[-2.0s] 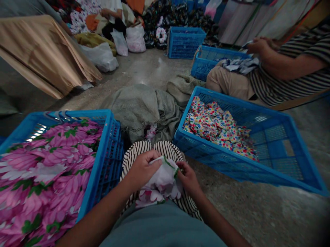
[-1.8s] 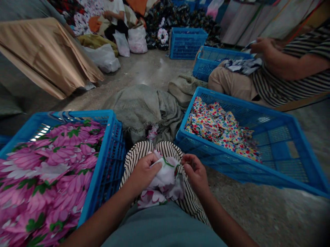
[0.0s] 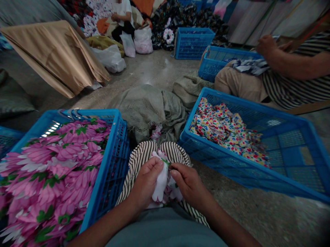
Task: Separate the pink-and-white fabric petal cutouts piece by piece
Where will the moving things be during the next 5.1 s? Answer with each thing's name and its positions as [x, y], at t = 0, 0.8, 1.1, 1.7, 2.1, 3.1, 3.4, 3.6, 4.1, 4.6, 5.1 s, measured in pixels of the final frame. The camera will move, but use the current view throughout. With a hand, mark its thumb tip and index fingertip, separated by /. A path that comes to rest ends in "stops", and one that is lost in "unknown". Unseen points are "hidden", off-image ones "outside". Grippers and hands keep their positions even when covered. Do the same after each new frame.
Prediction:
pink-and-white fabric petal cutout: [161, 180] [164, 180] [164, 177] [165, 178] [164, 176] [162, 176] [162, 182] [163, 183] [159, 178] [158, 172] [159, 174]
small thread snips: [172, 168] [184, 159] hidden hidden hidden hidden hidden hidden [181, 157] hidden hidden
left hand: [163, 161]/[163, 168] [164, 161]/[164, 163] [164, 161]/[163, 157] [163, 162]/[162, 159] [165, 165]/[165, 164] [163, 167]/[158, 164] [164, 169]/[162, 165] [166, 171]/[163, 167] [158, 165]/[156, 157] [155, 160]/[164, 154] [158, 162]/[162, 153]
right hand: [171, 172]/[169, 178] [188, 158]/[181, 161] [177, 166]/[174, 162] [178, 159]/[175, 158] [178, 156]/[178, 161] [190, 151]/[185, 152] [174, 163]/[166, 165] [173, 164]/[165, 167] [186, 155]/[177, 157] [173, 164]/[165, 167] [173, 162]/[167, 167]

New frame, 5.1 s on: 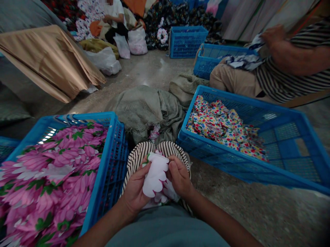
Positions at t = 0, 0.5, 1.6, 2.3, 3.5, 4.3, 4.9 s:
pink-and-white fabric petal cutout: [155, 174] [157, 171] [160, 175] [166, 177] hidden hidden hidden
pink-and-white fabric petal cutout: hidden hidden hidden hidden [158, 163] [169, 174] [162, 172]
small thread snips: hidden hidden hidden [185, 166] [195, 159] hidden hidden
left hand: [154, 162]/[158, 154] [155, 160]/[158, 153] [163, 169]/[162, 169] [166, 174]/[165, 172] unknown
right hand: [169, 161]/[164, 166] [168, 164]/[166, 165] [160, 167]/[164, 167] [177, 170]/[176, 172] [191, 159]/[190, 165] [172, 156]/[175, 161] [168, 163]/[168, 168]

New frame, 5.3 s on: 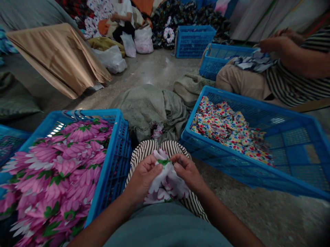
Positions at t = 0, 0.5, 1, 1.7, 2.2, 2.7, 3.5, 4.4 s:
pink-and-white fabric petal cutout: [163, 172] [166, 170] [165, 172] [163, 184] [161, 191] [162, 184] [160, 176] [167, 187]
small thread snips: hidden hidden hidden [179, 167] [168, 168] [183, 156] hidden hidden
left hand: [164, 165]/[158, 168] [159, 162]/[158, 164] [161, 159]/[162, 165] [163, 162]/[164, 164] [166, 165]/[169, 166] [160, 162]/[163, 160] [161, 159]/[163, 157] [161, 194]/[165, 200]
right hand: [173, 165]/[172, 165] [178, 158]/[178, 162] [173, 163]/[175, 162] [175, 167]/[174, 164] [169, 175]/[163, 165] [186, 161]/[179, 156] [181, 166]/[177, 167] [185, 176]/[179, 190]

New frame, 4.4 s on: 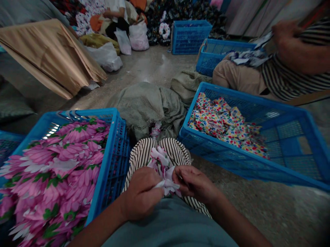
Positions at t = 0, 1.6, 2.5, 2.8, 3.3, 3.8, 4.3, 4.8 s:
pink-and-white fabric petal cutout: [166, 183] [174, 189] [163, 174] [161, 168] [161, 167] [162, 169] [162, 170] [163, 171]
left hand: [159, 190]/[163, 196] [172, 209]/[179, 213] [159, 166]/[157, 166] [159, 157]/[154, 156] [158, 157]/[154, 156] [159, 158]/[155, 158] [159, 160]/[156, 159] [160, 160]/[157, 160]
right hand: [183, 172]/[178, 186] [189, 182]/[182, 192] [181, 166]/[175, 166] [169, 169]/[167, 167] [170, 168]/[168, 168] [168, 167]/[167, 170] [170, 167]/[170, 177] [170, 170]/[171, 178]

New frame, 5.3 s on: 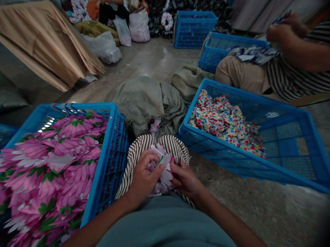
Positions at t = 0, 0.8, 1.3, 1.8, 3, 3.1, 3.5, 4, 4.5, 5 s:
pink-and-white fabric petal cutout: [163, 170] [163, 169] [158, 159] [151, 155] [159, 158] [161, 156] [151, 154] hidden hidden hidden
small thread snips: [178, 163] hidden hidden hidden hidden hidden hidden [190, 150] [194, 154] [185, 151]
left hand: [165, 165]/[162, 163] [165, 163]/[166, 159] [158, 157]/[156, 156] [156, 151]/[151, 147] [150, 148]/[158, 148] [148, 148]/[154, 147] [143, 148]/[144, 145] [117, 148]/[116, 144] [166, 162]/[167, 160] [164, 161]/[164, 155]
right hand: [171, 163]/[171, 172] [170, 172]/[172, 177] [156, 167]/[155, 156] [165, 156]/[163, 155] [169, 152]/[170, 158] [171, 152]/[172, 159] [162, 156]/[164, 163] [185, 150]/[187, 156] [186, 152]/[189, 158] [178, 153]/[179, 157]

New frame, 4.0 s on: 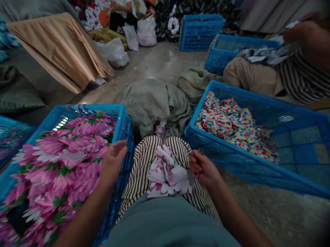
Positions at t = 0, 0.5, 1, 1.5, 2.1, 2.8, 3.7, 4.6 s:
pink-and-white fabric petal cutout: [180, 179] [180, 179] [180, 179] [183, 170] [178, 177] [180, 163] [174, 168] [180, 175]
left hand: [127, 148]/[126, 144] [173, 164]/[174, 162] [171, 162]/[172, 157] [181, 171]/[184, 158] [178, 167]/[174, 173] [175, 167]/[177, 167] [172, 157]/[175, 154] [177, 163]/[180, 163]
right hand: [193, 152]/[194, 159] [194, 155]/[196, 161] [185, 156]/[186, 160] [190, 172]/[192, 172] [187, 164]/[189, 165] [191, 155]/[193, 158] [196, 148]/[186, 152] [186, 160]/[179, 157]

